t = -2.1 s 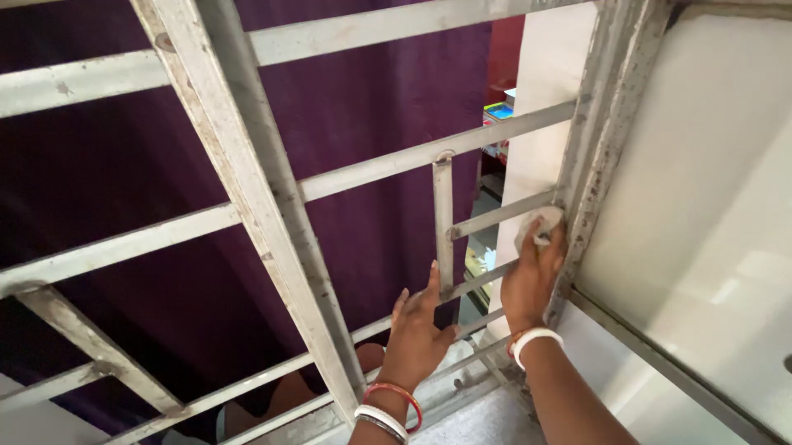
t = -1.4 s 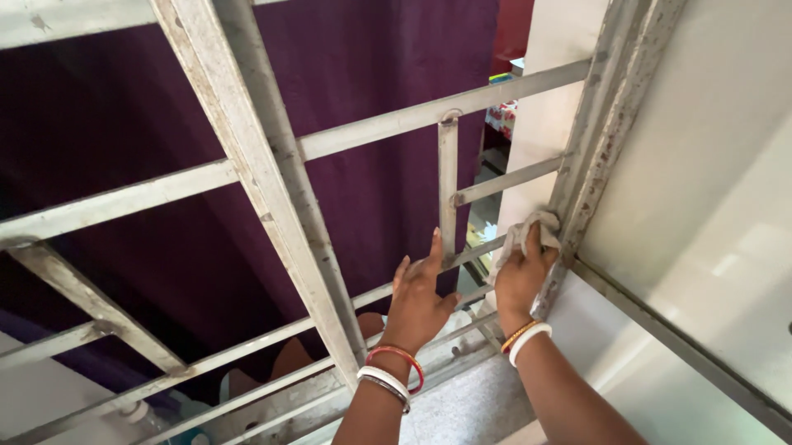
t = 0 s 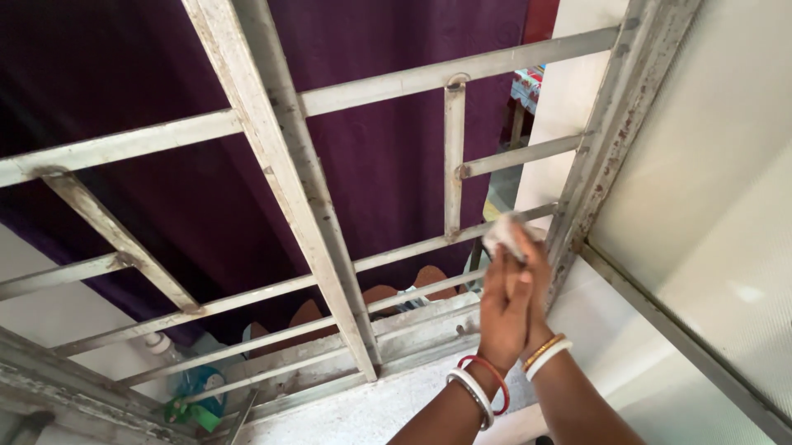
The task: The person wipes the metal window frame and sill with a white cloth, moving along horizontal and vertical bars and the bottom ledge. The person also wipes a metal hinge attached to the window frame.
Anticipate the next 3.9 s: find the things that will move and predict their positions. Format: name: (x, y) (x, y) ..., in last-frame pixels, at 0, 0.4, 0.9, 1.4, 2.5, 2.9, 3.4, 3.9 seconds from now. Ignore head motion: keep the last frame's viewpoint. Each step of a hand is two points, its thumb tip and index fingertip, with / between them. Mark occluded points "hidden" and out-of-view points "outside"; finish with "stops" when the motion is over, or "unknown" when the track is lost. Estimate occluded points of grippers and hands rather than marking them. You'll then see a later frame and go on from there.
white cloth: (506, 235) (495, 239) (493, 238) (488, 237) (455, 195) (464, 224) (471, 240) (469, 249)
left hand: (525, 276)/(499, 247) (507, 276)/(482, 252) (502, 281)/(477, 252) (493, 281)/(472, 252) (461, 260)/(453, 226) (476, 282)/(465, 253) (492, 295)/(464, 264) (478, 308)/(461, 279)
right hand: (505, 247)/(514, 225) (490, 255)/(497, 222) (486, 251)/(492, 224) (479, 254)/(490, 224) (456, 228)/(442, 193) (462, 248)/(453, 226) (468, 253)/(467, 230) (460, 260)/(470, 236)

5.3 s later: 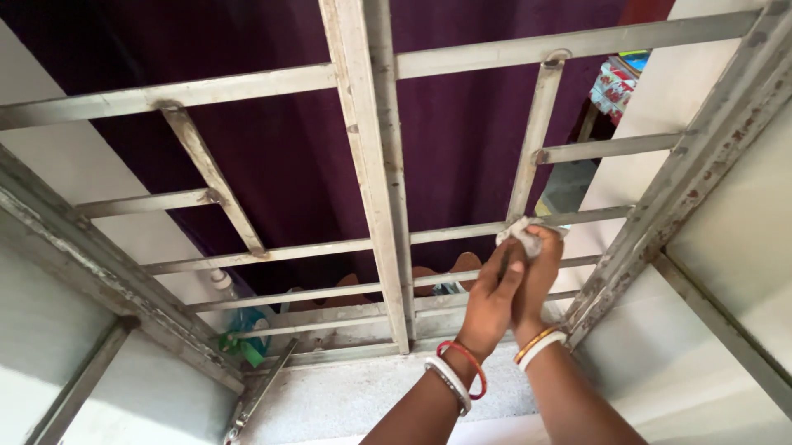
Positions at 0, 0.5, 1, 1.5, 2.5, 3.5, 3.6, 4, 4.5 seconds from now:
white cloth: (525, 236) (522, 236) (501, 235) (475, 233) (454, 236) (455, 233) (437, 237) (402, 207) (404, 218)
left hand: (518, 264)/(508, 240) (515, 271)/(503, 244) (495, 280)/(486, 250) (473, 273)/(459, 248) (362, 250)/(345, 234) (377, 245)/(353, 232) stops
right hand: (517, 243)/(529, 230) (514, 239)/(526, 226) (494, 243)/(503, 226) (466, 243)/(468, 227) (445, 241)/(449, 224) (450, 233)/(456, 218) (433, 241)/(437, 223) (394, 220)/(391, 200) (399, 242)/(390, 222)

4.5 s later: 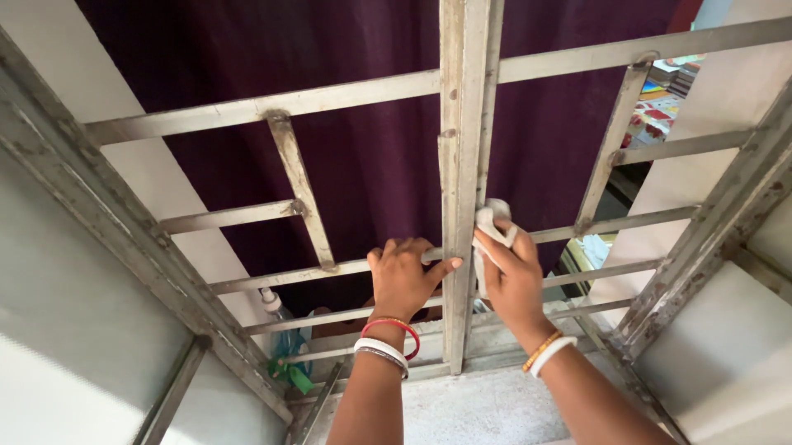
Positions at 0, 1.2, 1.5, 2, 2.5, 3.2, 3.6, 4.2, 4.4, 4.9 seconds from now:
white cloth: (493, 229) (500, 255) (558, 240) (574, 241) (549, 248) (479, 271) (478, 274) (550, 290) (537, 287) (540, 286)
right hand: (487, 254)/(479, 233) (505, 265)/(504, 239) (557, 249)/(563, 222) (578, 246)/(587, 224) (540, 256)/(548, 230) (481, 294)/(470, 278) (478, 294)/(469, 279) (546, 304)/(545, 280) (536, 298)/(536, 274) (536, 295)/(539, 272)

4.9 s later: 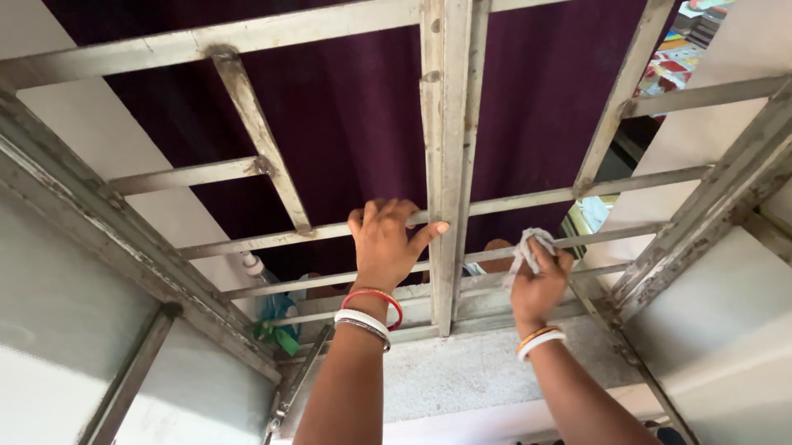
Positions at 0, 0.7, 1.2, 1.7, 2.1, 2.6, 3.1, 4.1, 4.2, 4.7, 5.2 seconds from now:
white cloth: (531, 250) (517, 256) (538, 257) (537, 260) (499, 258) (506, 255) (524, 247) (573, 245) (564, 249) (581, 256) (587, 259)
right hand: (526, 258)/(531, 235) (515, 265)/(518, 247) (534, 260)/(542, 247) (529, 264)/(539, 248) (495, 270)/(498, 253) (502, 267)/(504, 248) (523, 267)/(518, 240) (570, 259)/(568, 234) (562, 261)/(560, 236) (579, 260)/(586, 239) (589, 258)/(595, 239)

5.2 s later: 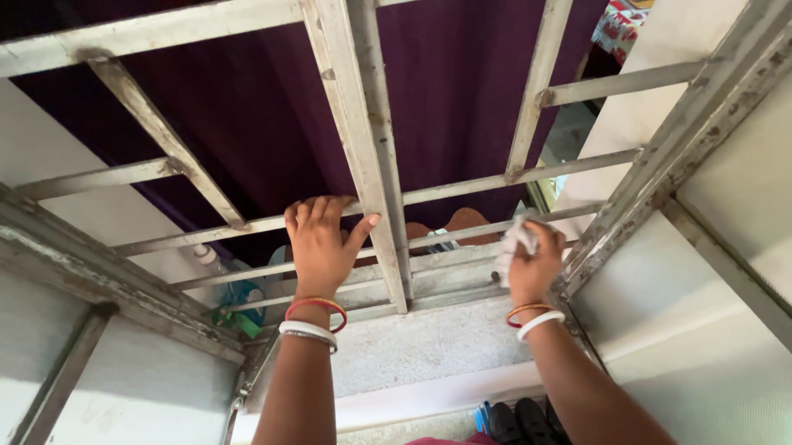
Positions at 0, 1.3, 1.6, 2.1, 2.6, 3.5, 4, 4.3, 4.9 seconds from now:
white cloth: (517, 240) (546, 233) (519, 240) (502, 234) (528, 241) (571, 229) (591, 217) (568, 228) (542, 245)
left hand: (382, 217)/(350, 200) (456, 282)/(466, 228) stops
right hand: (519, 239)/(524, 221) (543, 241)/(555, 214) (523, 253)/(518, 226) (505, 253)/(496, 227) (532, 235)/(547, 221) (565, 232)/(585, 212) (582, 236)/(596, 207) (557, 242)/(575, 212) (547, 239)/(567, 218)

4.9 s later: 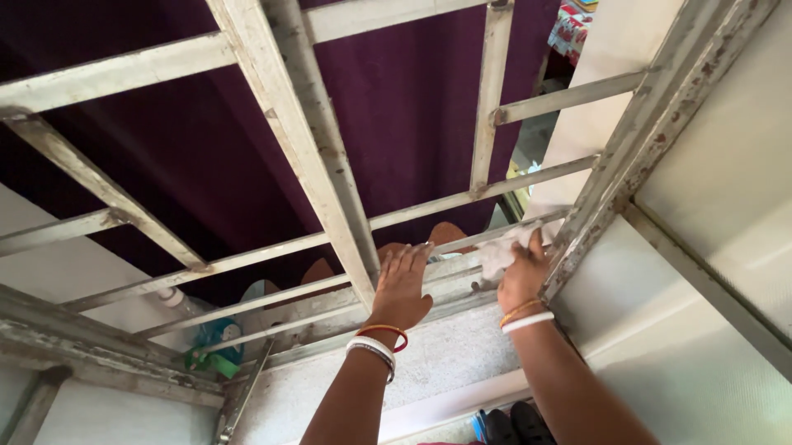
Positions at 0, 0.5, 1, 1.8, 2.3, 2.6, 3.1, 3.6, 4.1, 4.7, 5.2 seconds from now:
white cloth: (509, 250) (516, 228) (524, 227) (502, 250) (485, 256) (535, 208) (533, 213) (536, 212) (530, 213) (475, 252) (405, 252)
left hand: (425, 297)/(430, 243) (420, 298)/(429, 243) (421, 300)/(429, 243) (421, 297)/(426, 240) (418, 297)/(425, 242) (416, 299)/(426, 242) (418, 300)/(425, 243) (403, 310)/(408, 280) (351, 284)/(316, 264) (350, 286)/(329, 269) (348, 290)/(333, 271)
right hand: (512, 244)/(530, 220) (538, 231)/(532, 211) (549, 225)/(549, 204) (523, 229)/(531, 226) (501, 239)/(512, 233) (525, 221)/(532, 203) (533, 224)/(536, 199) (538, 222)/(538, 199) (527, 229)/(529, 205) (484, 243)/(480, 219) (404, 268)/(396, 246)

